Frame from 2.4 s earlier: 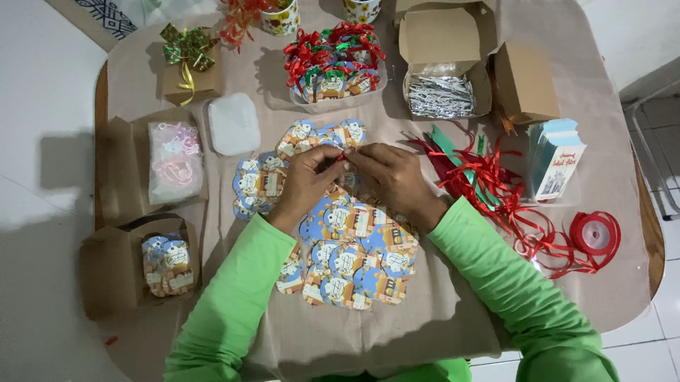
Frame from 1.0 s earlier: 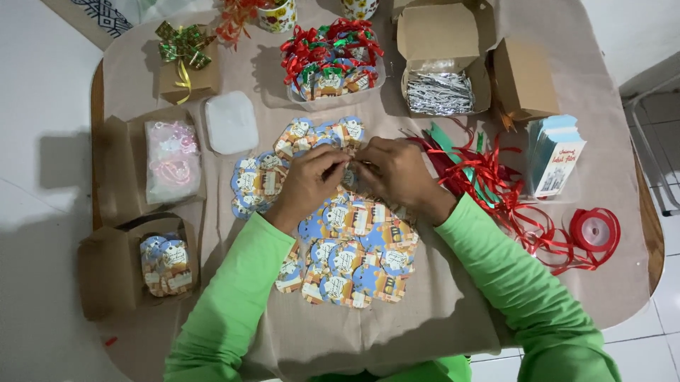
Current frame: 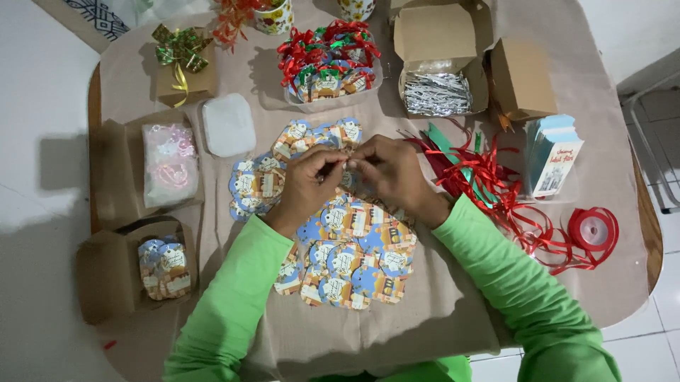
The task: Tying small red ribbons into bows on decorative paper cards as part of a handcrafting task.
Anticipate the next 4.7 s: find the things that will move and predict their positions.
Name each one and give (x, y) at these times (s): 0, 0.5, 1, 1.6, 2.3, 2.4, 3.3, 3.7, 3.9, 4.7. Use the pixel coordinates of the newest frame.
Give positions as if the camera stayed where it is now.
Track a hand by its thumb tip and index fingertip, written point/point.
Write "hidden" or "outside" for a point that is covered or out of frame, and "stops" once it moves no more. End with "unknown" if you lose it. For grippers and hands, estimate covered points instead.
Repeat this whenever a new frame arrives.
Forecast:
small red ribbon bow: (347, 159) (340, 158) (341, 159) (342, 157) (319, 142) (319, 144) (326, 146) (326, 145) (328, 147) (339, 151)
blue and orange illustrated paper card: hidden hidden hidden hidden hidden hidden (348, 182) (353, 172) (361, 166) (352, 173)
left hand: (342, 160)/(348, 154) (338, 157)/(342, 156) (341, 160)/(347, 154) (341, 155)/(343, 156) (315, 142)/(320, 141) (314, 141)/(319, 140) (318, 141)/(323, 142) (320, 142)/(323, 143) (326, 144)/(326, 143) (334, 151)/(336, 148)
right hand: (350, 162)/(350, 161) (353, 157)/(351, 153) (355, 159)/(352, 157) (356, 163)/(347, 156) (348, 172)/(348, 158) (341, 183)/(347, 162) (342, 196)/(346, 169) (346, 164)/(343, 149) (360, 141)/(358, 132) (356, 146)/(350, 136)

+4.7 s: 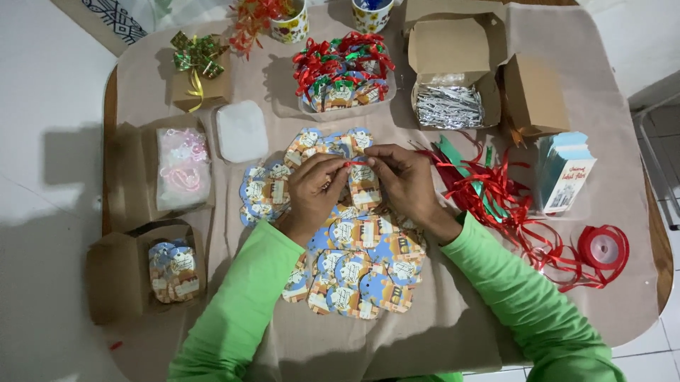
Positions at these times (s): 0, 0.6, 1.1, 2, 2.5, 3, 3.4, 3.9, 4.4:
small red ribbon bow: (352, 163) (355, 167) (355, 169) (351, 172) (354, 177) (353, 178) (355, 185) (345, 177) (348, 175)
blue and orange illustrated paper card: (364, 185) (369, 183) (366, 186) (364, 194) (371, 200) (368, 203) (367, 211) (357, 203) (357, 202)
left hand: (347, 163)/(349, 161) (352, 167)/(357, 162) (353, 167)/(359, 162) (349, 168)/(348, 168) (355, 174)/(352, 172) (356, 175)/(353, 174) (358, 180)/(357, 182) (348, 175)/(346, 176) (356, 175)/(350, 179)
right hand: (369, 158)/(363, 148) (372, 159)/(366, 148) (368, 163)/(362, 150) (373, 172)/(362, 157) (370, 173)/(361, 165) (363, 180)/(359, 172) (368, 183)/(366, 180) stops

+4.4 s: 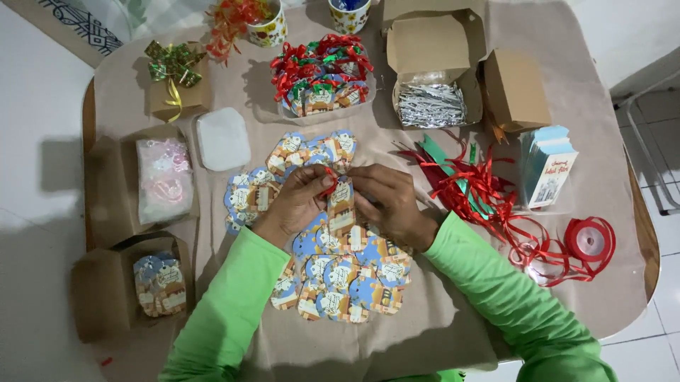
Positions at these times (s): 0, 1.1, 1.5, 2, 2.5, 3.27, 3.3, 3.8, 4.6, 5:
small red ribbon bow: (330, 179) (341, 188) (343, 179) (344, 185) (344, 189) (345, 191) (345, 191) (336, 178) stops
blue and orange illustrated paper card: (340, 207) (351, 212) (359, 201) (360, 189) (359, 187) (358, 185) (359, 185) (355, 180) (346, 193) (343, 195)
right hand: (347, 191)/(345, 183) (347, 184)/(346, 186) (342, 185)/(340, 180) (351, 188)/(347, 184) (352, 191)/(344, 190) (351, 188)/(346, 188) (351, 189)/(345, 188) (340, 198)/(351, 163) (344, 187)/(342, 182) (347, 183)/(347, 180)

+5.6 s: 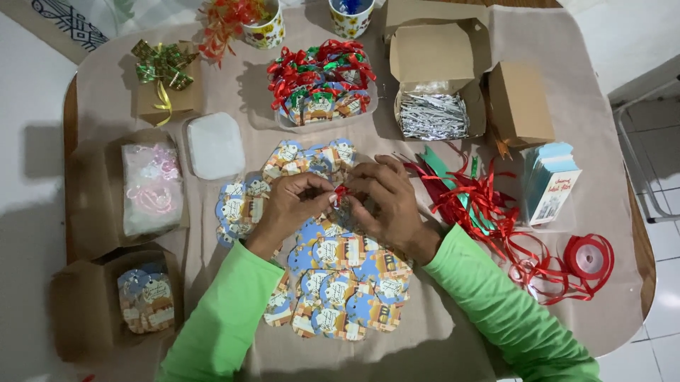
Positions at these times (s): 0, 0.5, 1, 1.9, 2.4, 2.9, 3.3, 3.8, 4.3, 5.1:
small red ribbon bow: (340, 194) (342, 195) (342, 194) (342, 196) (341, 198) (341, 191) (342, 192) (339, 192) (341, 187) (329, 158)
blue and orange illustrated paper card: (343, 211) (347, 210) (347, 204) (348, 202) (351, 204) (351, 201) (352, 202) (355, 194) (354, 193) (340, 170)
left hand: (331, 193)/(332, 192) (335, 196)/(336, 193) (336, 197)/(335, 195) (341, 201)/(342, 189) (339, 204)/(343, 191) (342, 195)/(347, 190) (344, 197)/(343, 198) (342, 197)/(337, 199) (330, 186)/(336, 186) (325, 157)/(325, 157)
right hand: (348, 197)/(347, 186) (343, 200)/(345, 190) (344, 197)/(348, 195) (348, 193)/(347, 191) (348, 193)/(347, 191) (349, 195)/(347, 192) (350, 197)/(347, 194) (354, 195)/(353, 181) (354, 177)/(355, 178) (338, 152)/(336, 149)

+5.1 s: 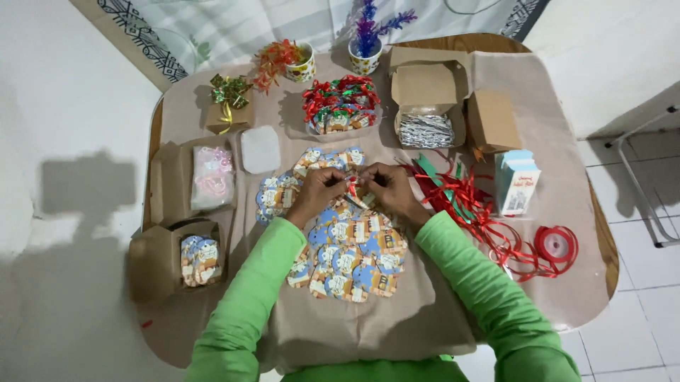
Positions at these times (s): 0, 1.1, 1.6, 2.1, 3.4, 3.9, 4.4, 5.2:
small red ribbon bow: (352, 184) (358, 141) (357, 158) stops
blue and orange illustrated paper card: (360, 194) (345, 147) stops
short red ribbon: hidden hidden hidden hidden (377, 205) (373, 207) (377, 212) (363, 213)
left hand: (348, 182)/(348, 182) (350, 206)/(357, 208) (349, 208)/(357, 210) (352, 208)/(359, 211) (365, 216)/(370, 218) (371, 222)/(373, 227) (367, 224)/(365, 221) (351, 199)/(352, 192)
right hand: (360, 180)/(359, 178) (366, 142)/(364, 141) (373, 145)/(371, 142) (463, 193)/(461, 184) (381, 217)/(380, 216) (372, 207)/(372, 211) (376, 215)/(377, 213) (362, 223)/(359, 207)

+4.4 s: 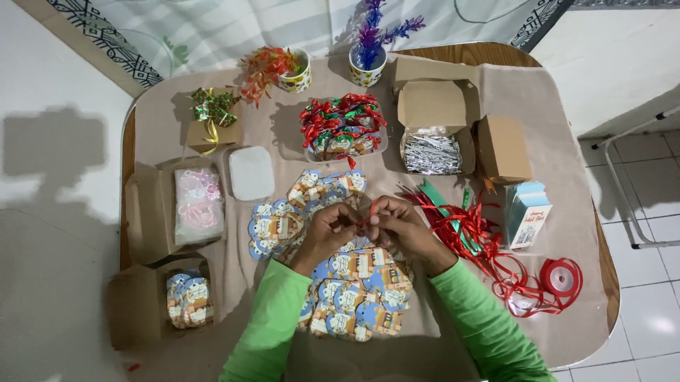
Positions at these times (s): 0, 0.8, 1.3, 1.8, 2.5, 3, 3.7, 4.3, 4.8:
short red ribbon: (371, 214) (358, 216) (368, 219) (365, 222) (356, 221) (360, 216) stops
left hand: (361, 226)/(359, 224) (345, 203)/(346, 195) (357, 218)/(356, 216) (356, 219)/(358, 212) (355, 217)/(350, 199) (354, 215)/(351, 197) (362, 218)/(359, 211) (361, 221)/(358, 214) (361, 224)/(362, 214)
right hand: (370, 217)/(372, 216) (357, 226)/(353, 210) (365, 214)/(363, 214) (365, 216)/(365, 216) (354, 229)/(359, 224) (357, 225)/(362, 219) (360, 220)/(362, 208) (364, 218)/(363, 200) (358, 221)/(358, 200)

